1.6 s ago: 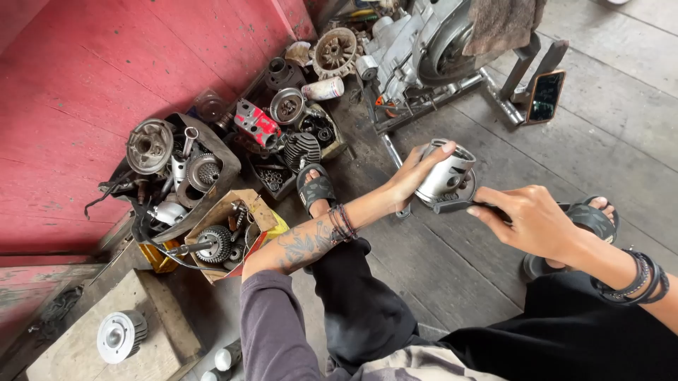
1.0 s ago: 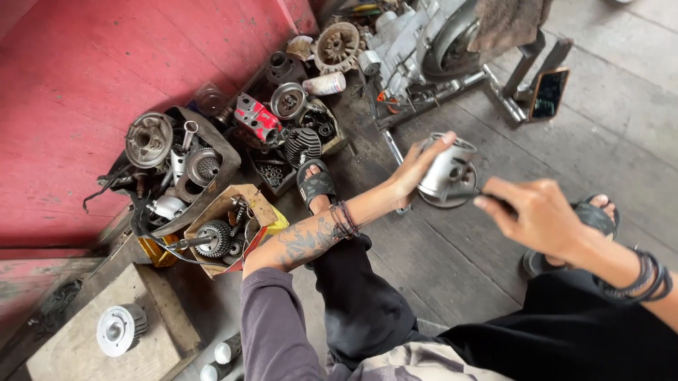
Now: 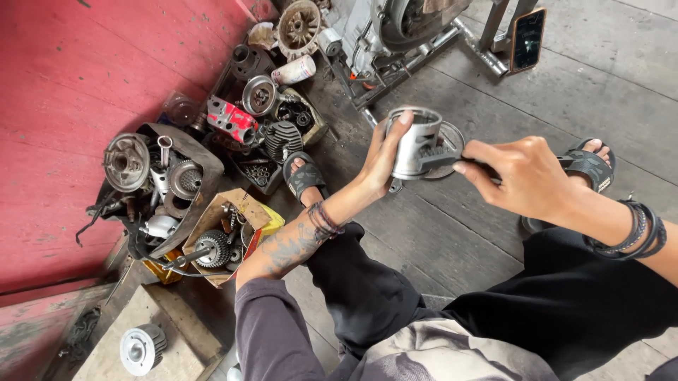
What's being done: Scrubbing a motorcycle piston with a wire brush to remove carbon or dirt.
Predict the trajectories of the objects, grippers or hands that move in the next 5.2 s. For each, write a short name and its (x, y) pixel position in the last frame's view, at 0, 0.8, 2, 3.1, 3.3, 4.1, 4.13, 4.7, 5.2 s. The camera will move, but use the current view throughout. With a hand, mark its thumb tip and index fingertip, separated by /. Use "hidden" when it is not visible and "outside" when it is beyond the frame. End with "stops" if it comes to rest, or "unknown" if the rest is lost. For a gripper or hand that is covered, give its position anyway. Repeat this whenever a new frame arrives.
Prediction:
silver motorcycle piston: (416, 143) (427, 139) (409, 139) (418, 132) (420, 131) (414, 137) (414, 137) (411, 134) (408, 131)
black-handled wire brush: (464, 159) (483, 137) (467, 174) (496, 137) (481, 156) (489, 138) stops
left hand: (408, 118)/(425, 121) (410, 114)/(435, 118) (382, 102)/(443, 114) (409, 153)/(430, 119) (396, 116)/(430, 95) (394, 112)/(434, 102) (396, 113)/(434, 102) (384, 100)/(432, 95) (380, 108)/(413, 113)
right hand: (468, 165)/(467, 158) (486, 143)/(483, 125) (463, 182)/(461, 167) (499, 146)/(503, 124) (486, 162)/(480, 155) (498, 144)/(495, 137) (498, 144)/(495, 137) (497, 140)/(496, 131) (491, 143)/(489, 128)

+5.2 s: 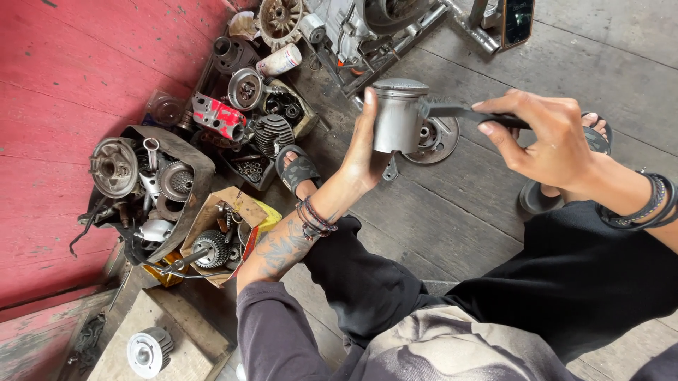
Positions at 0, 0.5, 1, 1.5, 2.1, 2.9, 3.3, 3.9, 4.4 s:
silver motorcycle piston: (398, 116) (408, 127) (406, 131) (407, 130) (400, 126) (407, 129) (421, 122) (405, 122) (413, 124)
black-handled wire brush: (480, 115) (467, 128) (476, 125) (473, 128) (460, 149) (482, 118) (491, 108) (492, 106) (465, 148)
left hand: (367, 94)/(403, 97) (395, 105)/(412, 98) (384, 109)/(410, 99) (378, 107)/(401, 93) (370, 100)/(393, 98) (388, 101)/(426, 91) (391, 94)/(427, 97) (372, 84)/(429, 83) (390, 97)/(419, 85)
right hand: (485, 124)/(483, 109) (477, 133)/(473, 127) (479, 130)/(479, 125) (475, 138)/(475, 134) (467, 151)/(466, 154) (484, 129)/(486, 112) (488, 118)/(494, 110) (490, 117)/(496, 107) (465, 153)/(468, 151)

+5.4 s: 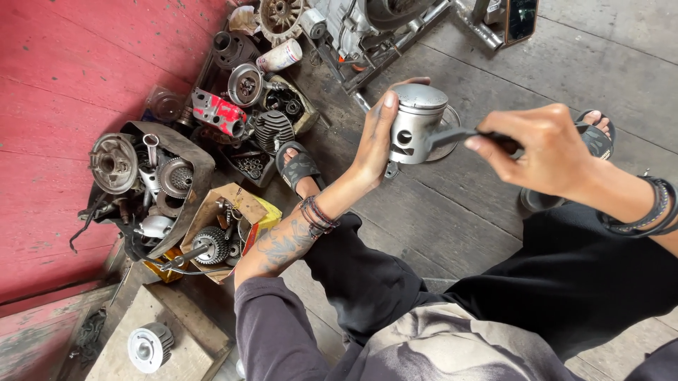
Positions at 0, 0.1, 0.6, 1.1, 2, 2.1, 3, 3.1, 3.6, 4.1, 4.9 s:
silver motorcycle piston: (416, 123) (415, 123) (412, 124) (409, 122) (414, 131) (412, 131) (418, 136) (417, 134) (401, 131) (415, 142) (401, 142)
black-handled wire brush: (477, 134) (470, 143) (458, 158) (460, 160) (473, 139) (480, 125) (462, 152) (468, 140) (498, 109) (464, 142) (510, 100)
left hand: (392, 95)/(426, 81) (391, 93)/(429, 84) (389, 92)/(430, 88) (384, 87)/(426, 82) (404, 111)/(427, 87) (379, 98)/(426, 86) (393, 102)/(426, 94) (392, 101)/(426, 92) (372, 95)/(423, 71) (407, 117)/(432, 88) (359, 110)/(423, 77)
right hand: (473, 139)/(481, 141) (469, 147)/(479, 146) (460, 162)/(468, 157) (461, 164)/(468, 159) (472, 146)/(485, 140) (481, 130)/(494, 126) (462, 155)/(481, 156) (467, 141)/(481, 141) (493, 109)/(510, 98) (461, 148)/(470, 146) (505, 105)/(523, 101)

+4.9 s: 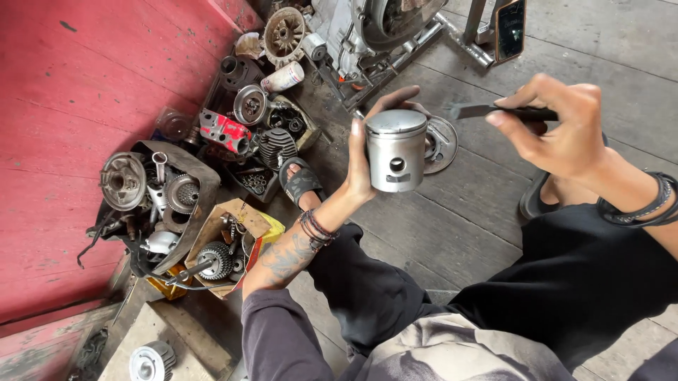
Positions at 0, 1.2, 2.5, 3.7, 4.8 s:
silver motorcycle piston: (396, 150) (398, 161) (407, 137) (413, 136) (403, 142)
black-handled wire brush: (498, 110) (479, 139) (469, 139) (448, 162) (470, 140)
left hand: (356, 120)/(416, 90) (374, 136)/(437, 94) (377, 110)/(413, 86) (391, 109)/(420, 82) (376, 102)/(427, 96)
right hand: (494, 115)/(510, 110) (475, 144)/(492, 145) (468, 141)/(480, 146) (446, 162)/(462, 164) (463, 142)/(475, 142)

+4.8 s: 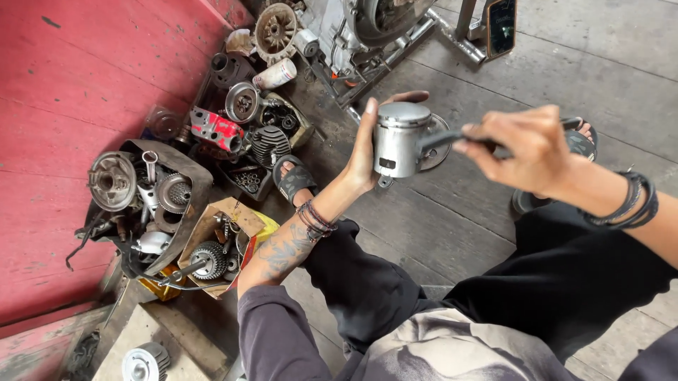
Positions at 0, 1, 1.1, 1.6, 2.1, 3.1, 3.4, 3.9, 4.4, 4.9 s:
silver motorcycle piston: (399, 139) (400, 133) (398, 132) (400, 134) (401, 141) (409, 131) (407, 128) (405, 112) (410, 131) (407, 137)
black-handled wire brush: (466, 137) (454, 138) (457, 131) (446, 150) (442, 159) (451, 138) (454, 151) (517, 93) (474, 123) (481, 113)
left hand: (372, 99)/(423, 92) (377, 80)/(407, 99) (377, 82)/(406, 96) (390, 89)/(430, 102) (388, 99)/(427, 114) (395, 96)/(407, 108) (389, 95)/(410, 98) (373, 87)/(399, 88) (389, 98)/(423, 104) (390, 106)/(427, 106)
right hand: (459, 139)/(472, 139) (437, 138)/(446, 140) (446, 130)/(453, 134) (444, 148)/(452, 155) (443, 157)/(451, 161) (450, 139)/(463, 140) (449, 151)/(462, 148) (524, 90)/(516, 85) (476, 132)/(480, 118) (484, 124)/(482, 115)

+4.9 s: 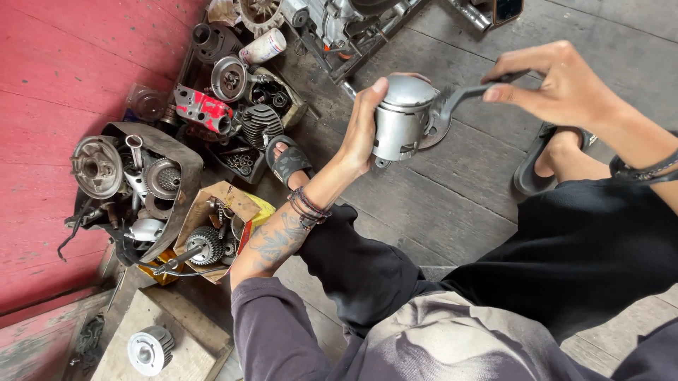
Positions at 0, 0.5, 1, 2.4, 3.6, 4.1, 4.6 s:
silver motorcycle piston: (403, 117) (400, 115) (396, 109) (389, 94) (402, 104) (401, 112) (400, 115)
black-handled wire brush: (485, 88) (485, 82) (480, 83) (474, 91) (469, 112) (465, 156) (492, 116)
left hand: (384, 83)/(425, 81) (379, 80)/(419, 78) (378, 81)/(409, 68) (356, 77)/(380, 56) (368, 75)/(399, 65) (355, 74)/(412, 69) (378, 79)/(423, 65)
right hand: (487, 100)/(485, 90) (485, 94)/(488, 81) (479, 93)/(488, 84) (473, 99)/(479, 97) (470, 116)/(479, 115) (470, 162)/(486, 154) (503, 125)/(498, 91)

